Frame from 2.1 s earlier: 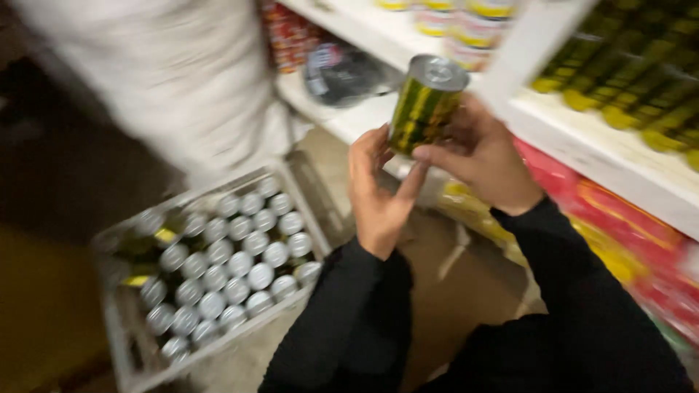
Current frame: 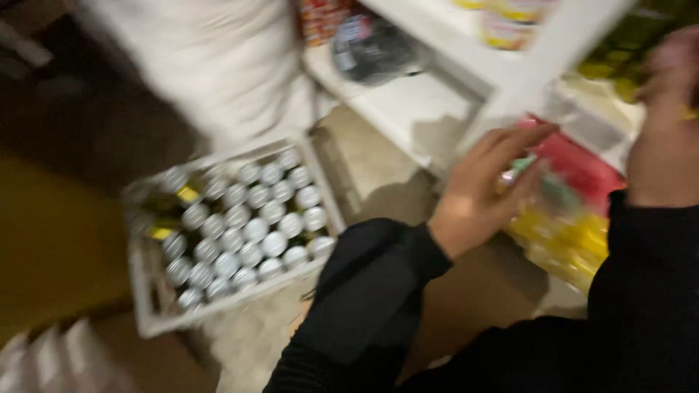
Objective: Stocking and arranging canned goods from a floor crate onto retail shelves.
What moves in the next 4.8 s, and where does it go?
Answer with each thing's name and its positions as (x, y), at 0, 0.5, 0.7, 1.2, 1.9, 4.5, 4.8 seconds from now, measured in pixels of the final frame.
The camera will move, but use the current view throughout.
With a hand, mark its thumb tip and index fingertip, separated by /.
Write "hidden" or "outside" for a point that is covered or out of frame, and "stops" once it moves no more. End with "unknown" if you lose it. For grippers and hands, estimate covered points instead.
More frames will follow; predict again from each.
green and gold can of peas: (181, 186) (181, 186) (181, 186) (201, 208) (216, 195) hidden hidden
left hand: (538, 169)/(541, 130) (242, 242)/(235, 232) (211, 243)/(199, 235) (190, 212)/(197, 208) (233, 221)/(207, 209) (520, 235)/(514, 180) (299, 254)/(283, 228)
right hand: (618, 85)/(617, 77) (231, 226)/(226, 210) (217, 232)/(208, 218) (239, 227)/(237, 205) (242, 178)/(219, 186) (627, 175)/(634, 133) (313, 246)/(309, 230)

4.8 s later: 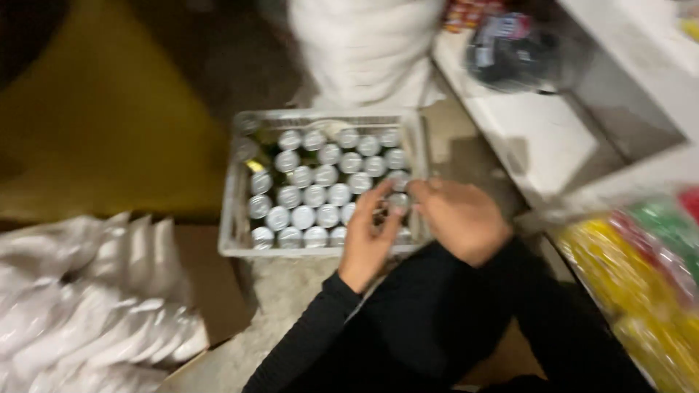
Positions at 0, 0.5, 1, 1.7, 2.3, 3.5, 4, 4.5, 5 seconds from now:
green and gold can of peas: (249, 156) (249, 156) (260, 165) (309, 147) (661, 123) outside hidden hidden hidden
left hand: (400, 211)/(393, 180) (255, 199)/(240, 192) (250, 177)/(251, 175) (314, 183)/(303, 165) (581, 193)/(562, 137) outside outside (599, 217)/(609, 196) (304, 197)/(296, 185)
right hand: (417, 208)/(418, 191) (278, 186)/(274, 175) (283, 193)/(285, 161) (337, 132)/(315, 133) (592, 185)/(622, 118) outside outside unknown

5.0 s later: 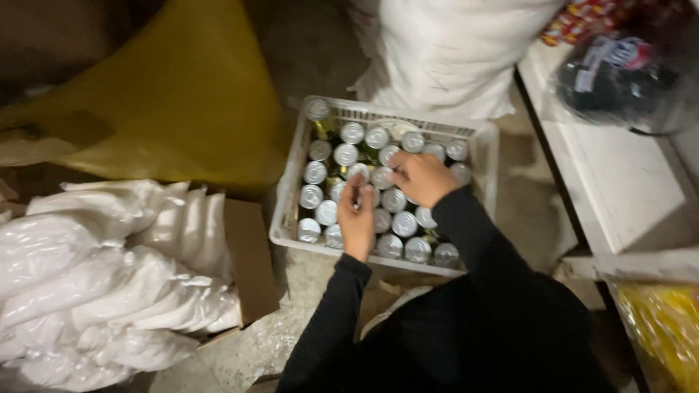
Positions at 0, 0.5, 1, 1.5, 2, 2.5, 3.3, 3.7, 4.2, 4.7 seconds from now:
green and gold can of peas: (320, 115) (321, 122) (328, 125) (423, 138) outside hidden outside hidden hidden hidden
left hand: (371, 189)/(365, 173) (333, 135)/(309, 127) (341, 136)/(309, 129) (425, 155)/(415, 136) outside outside outside outside outside (420, 211)/(419, 195)
right hand: (392, 178)/(396, 167) (356, 158)/(353, 137) (361, 156)/(362, 133) (425, 173)/(434, 126) outside unknown

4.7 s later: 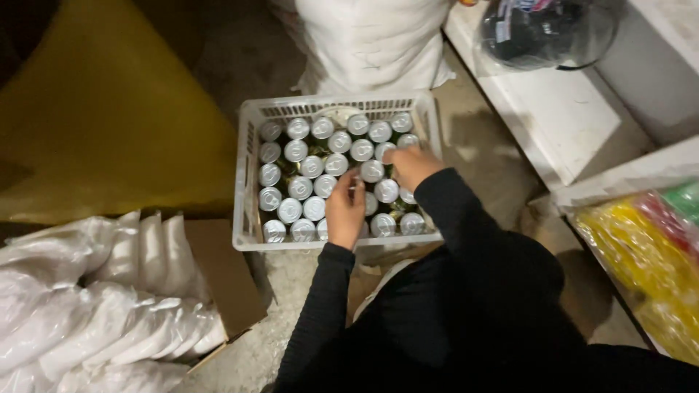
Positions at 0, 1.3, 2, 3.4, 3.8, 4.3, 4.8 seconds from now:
green and gold can of peas: (387, 191) (591, 154) outside hidden hidden hidden hidden
left hand: (364, 184)/(361, 170) (584, 192)/(560, 141) outside outside (554, 232)/(562, 214) (390, 194)/(388, 183) (399, 206)/(395, 186)
right hand: (398, 174)/(388, 163) (575, 183)/(577, 148) outside outside (614, 179)/(631, 160) (412, 181)/(403, 177) (406, 186)/(403, 184)

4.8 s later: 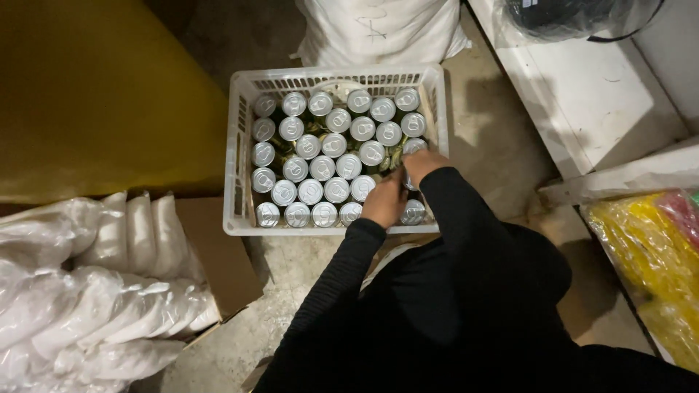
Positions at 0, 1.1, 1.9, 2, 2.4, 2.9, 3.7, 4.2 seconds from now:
green and gold can of peas: (410, 179) (404, 178) (396, 171) (401, 163) (385, 159) (387, 161) outside hidden
left hand: (404, 193)/(401, 170) (405, 190)/(397, 170) (411, 181)/(386, 147) (410, 181)/(383, 148) (400, 173)/(376, 150) (402, 174)/(375, 150) (613, 215)/(605, 137) unknown
right hand: (413, 169)/(409, 166) (407, 185)/(408, 165) (398, 139)/(414, 137) (404, 129)/(418, 132) (410, 127)/(405, 124) (401, 159)/(405, 121) (643, 212)/outside unknown

